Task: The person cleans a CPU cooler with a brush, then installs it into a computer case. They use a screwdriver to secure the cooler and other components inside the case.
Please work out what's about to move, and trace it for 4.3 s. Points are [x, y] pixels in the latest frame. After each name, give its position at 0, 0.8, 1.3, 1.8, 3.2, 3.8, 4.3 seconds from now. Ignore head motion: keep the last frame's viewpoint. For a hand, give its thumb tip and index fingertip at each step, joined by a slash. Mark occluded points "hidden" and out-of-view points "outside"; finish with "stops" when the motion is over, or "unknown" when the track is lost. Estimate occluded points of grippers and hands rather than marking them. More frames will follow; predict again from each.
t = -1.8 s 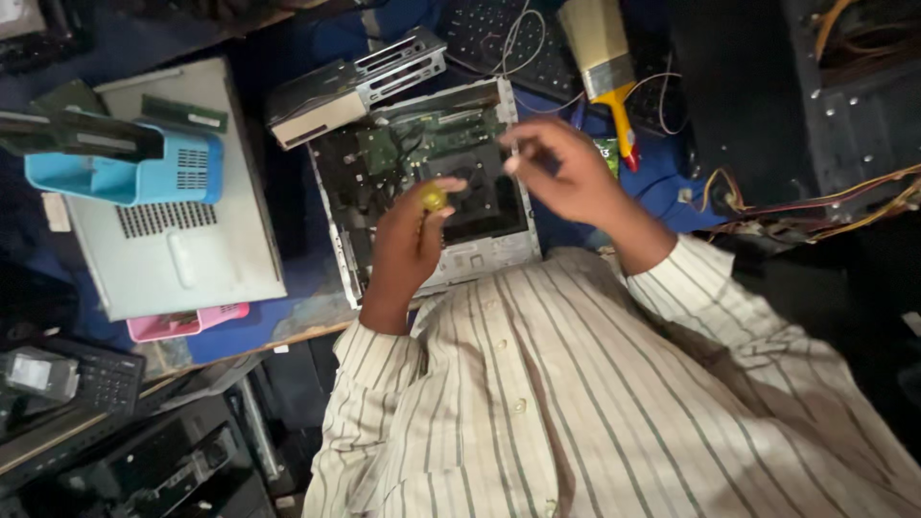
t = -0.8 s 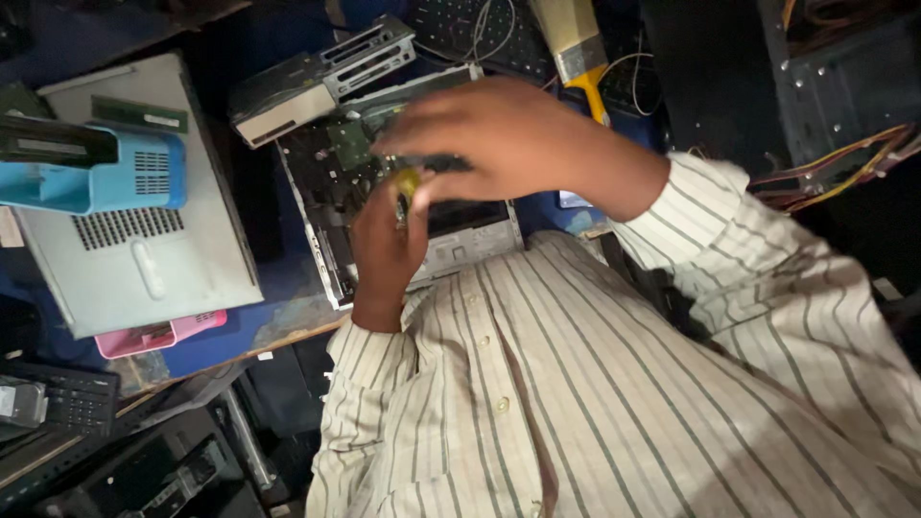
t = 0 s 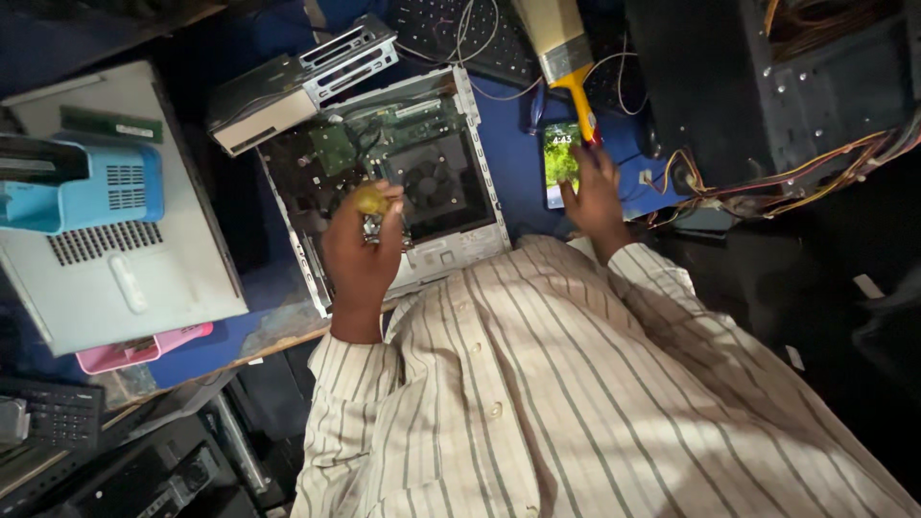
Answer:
right hand: [563, 182]/[575, 148] [575, 201]/[578, 167] [576, 202]/[575, 171] [576, 208]/[571, 179] [577, 210]/[575, 179] [577, 202]/[579, 166] [576, 207]/[577, 169]

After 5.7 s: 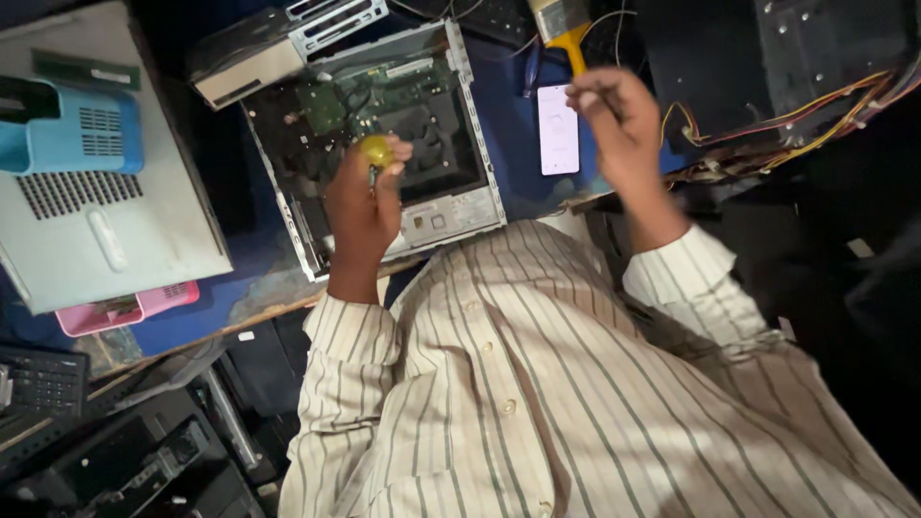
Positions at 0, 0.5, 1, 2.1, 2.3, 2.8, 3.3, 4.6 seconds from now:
yellow-handled screwdriver: [374, 155] [371, 187] [381, 205] [365, 190] [368, 205] [365, 212] [377, 202] [363, 202]
left hand: [391, 161]/[393, 144] [393, 169]/[396, 152] [410, 193]/[400, 181] [392, 185]/[372, 151] [402, 190]/[387, 181] [410, 204]/[385, 181] [412, 202]/[402, 184] [401, 190]/[378, 158]
right hand: [584, 100]/[580, 87] [401, 183]/[361, 172] [377, 208]/[418, 161] [370, 207]/[365, 180] [357, 198]/[401, 161] [347, 217]/[391, 183] [366, 188]/[422, 175] [339, 223]/[346, 181]

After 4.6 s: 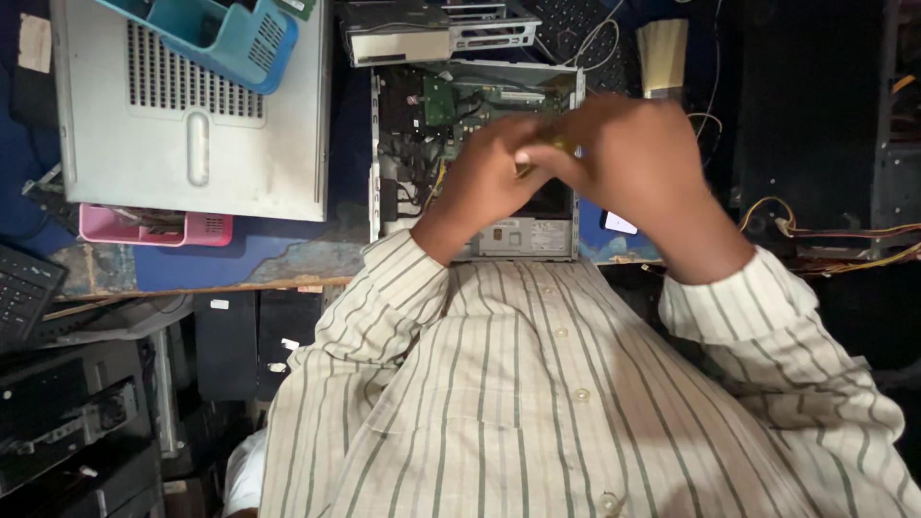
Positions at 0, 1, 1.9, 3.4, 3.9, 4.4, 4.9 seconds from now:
yellow-handled screwdriver: [535, 158] [544, 164] [551, 153] [629, 125] [620, 130] [625, 153] [578, 180]
left hand: [555, 164]/[556, 128] [556, 179]/[565, 161] [556, 181]/[556, 149] [434, 215]/[438, 202] [435, 212]/[439, 202] [479, 197]/[474, 195] [479, 199]/[480, 197]
right hand: [530, 163]/[546, 130] [539, 162]/[582, 145] [584, 160]/[566, 130] [645, 119]/[664, 101] [634, 127]/[648, 104] [659, 162]/[682, 145] [606, 187]/[622, 162]

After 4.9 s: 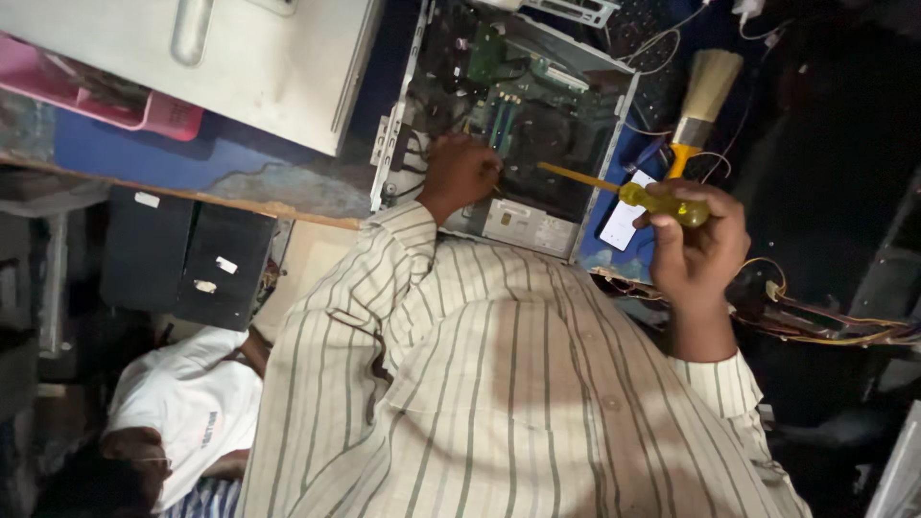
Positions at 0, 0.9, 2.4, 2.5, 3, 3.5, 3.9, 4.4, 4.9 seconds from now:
yellow-handled screwdriver: [630, 194] [637, 188] [618, 146] [628, 153] [647, 150] [626, 158] [599, 134] [596, 157] [604, 145]
left hand: [492, 172]/[493, 170] [488, 162]/[494, 159] [638, 174]/[628, 157] [643, 169]/[650, 147] [667, 184]/[672, 177] [646, 184]/[646, 154] [624, 152]/[634, 127] [622, 175]/[608, 153] [620, 170]/[617, 150]
right hand: [658, 212]/[683, 190] [668, 203]/[695, 180] [617, 165]/[653, 153] [622, 154]/[681, 148] [637, 149]/[685, 154] [637, 163]/[666, 159] [609, 159]/[616, 124] [599, 195]/[596, 165] [584, 171]/[629, 161]

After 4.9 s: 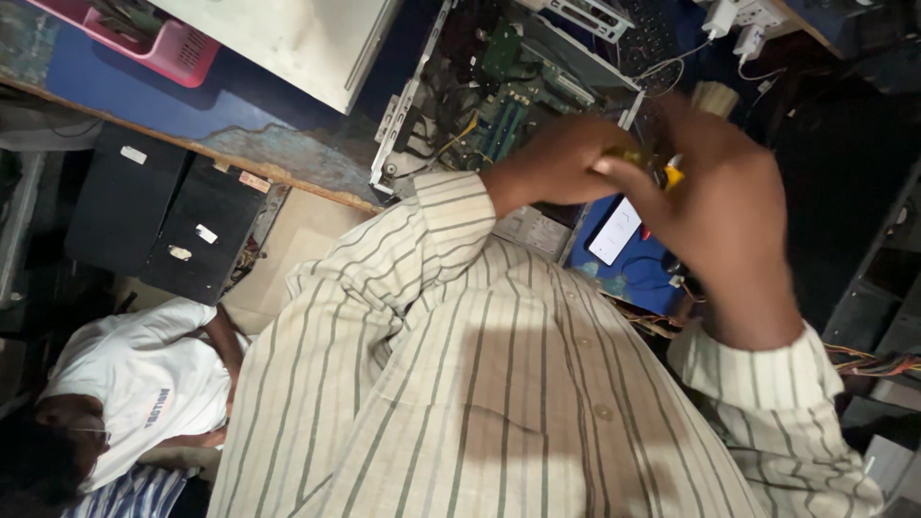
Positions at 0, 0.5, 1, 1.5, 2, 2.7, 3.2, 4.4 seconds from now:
yellow-handled screwdriver: [625, 155] [623, 166] [635, 152] [619, 165] [607, 158] [604, 164] [612, 160] [615, 157]
left hand: [632, 186]/[631, 167] [651, 191]/[653, 163] [641, 188]/[657, 149] [630, 194]/[622, 173] [620, 198]/[612, 170] [624, 197]/[621, 159] [628, 181]/[635, 144] [625, 195]/[627, 152]
right hand: [611, 170]/[652, 168] [622, 126]/[669, 145] [635, 158]/[664, 159] [637, 184]/[649, 157] [584, 160]/[624, 156] [582, 175]/[633, 169] [628, 176]/[651, 157] [598, 174]/[653, 174]

